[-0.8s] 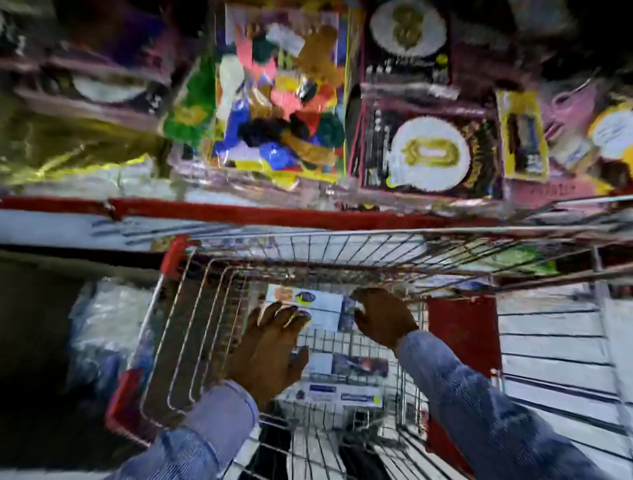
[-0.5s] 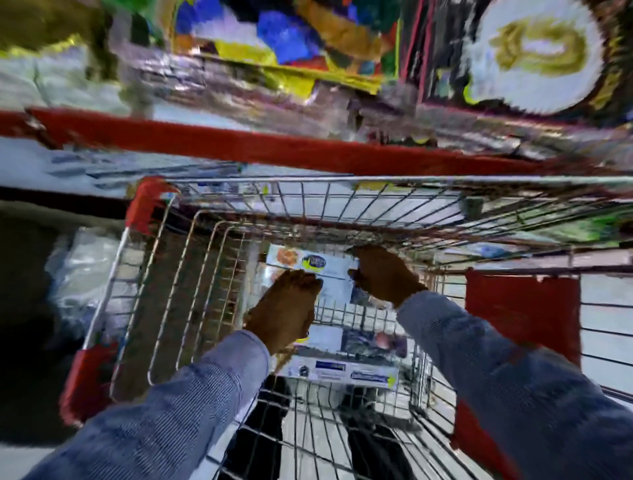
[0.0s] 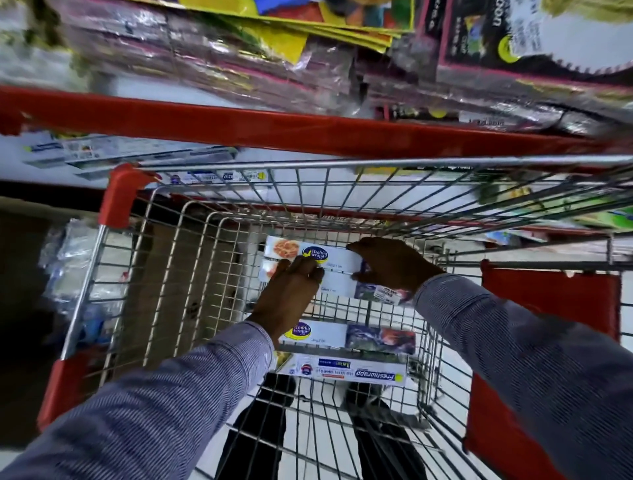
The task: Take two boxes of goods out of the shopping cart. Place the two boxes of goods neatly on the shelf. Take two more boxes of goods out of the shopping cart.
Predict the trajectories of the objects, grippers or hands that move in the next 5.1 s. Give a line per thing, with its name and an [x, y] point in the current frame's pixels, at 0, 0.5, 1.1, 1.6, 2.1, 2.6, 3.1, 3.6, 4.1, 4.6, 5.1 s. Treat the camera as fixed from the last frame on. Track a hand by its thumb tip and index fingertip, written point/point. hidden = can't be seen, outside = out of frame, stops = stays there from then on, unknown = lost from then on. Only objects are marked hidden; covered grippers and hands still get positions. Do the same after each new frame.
light blue cling film box: [338, 259] [348, 250] [488, 32] hidden hidden hidden hidden hidden hidden hidden hidden
light blue cling film box: [336, 284] [339, 294] [583, 471] hidden hidden hidden hidden hidden hidden hidden hidden
right hand: [355, 275]/[353, 244] [363, 269]/[364, 237] unknown

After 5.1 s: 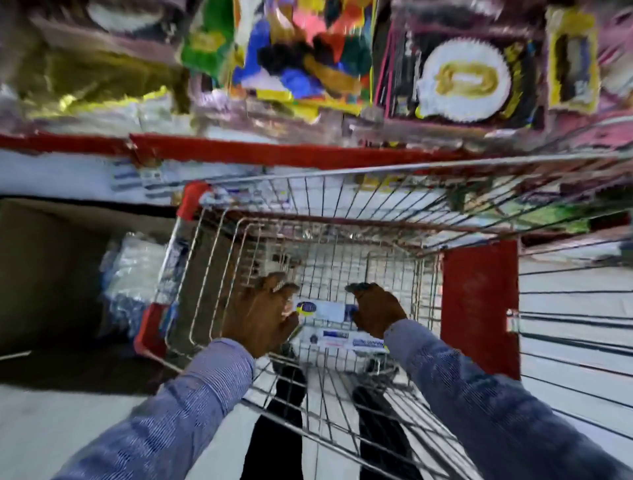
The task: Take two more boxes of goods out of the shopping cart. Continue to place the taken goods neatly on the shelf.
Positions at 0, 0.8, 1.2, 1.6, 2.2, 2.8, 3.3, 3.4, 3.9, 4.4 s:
light blue cling film box: [333, 312] [349, 267] [353, 210] hidden hidden hidden hidden hidden hidden hidden
white Freshwrapp foil box: [331, 340] [330, 332] [334, 304] hidden hidden hidden hidden hidden hidden hidden
left hand: [299, 311]/[298, 290] [317, 334]/[322, 322] [305, 333]/[315, 292] [394, 21]/outside unknown
right hand: [353, 307]/[349, 282] [357, 283]/[359, 254] [362, 235]/[365, 190] unknown

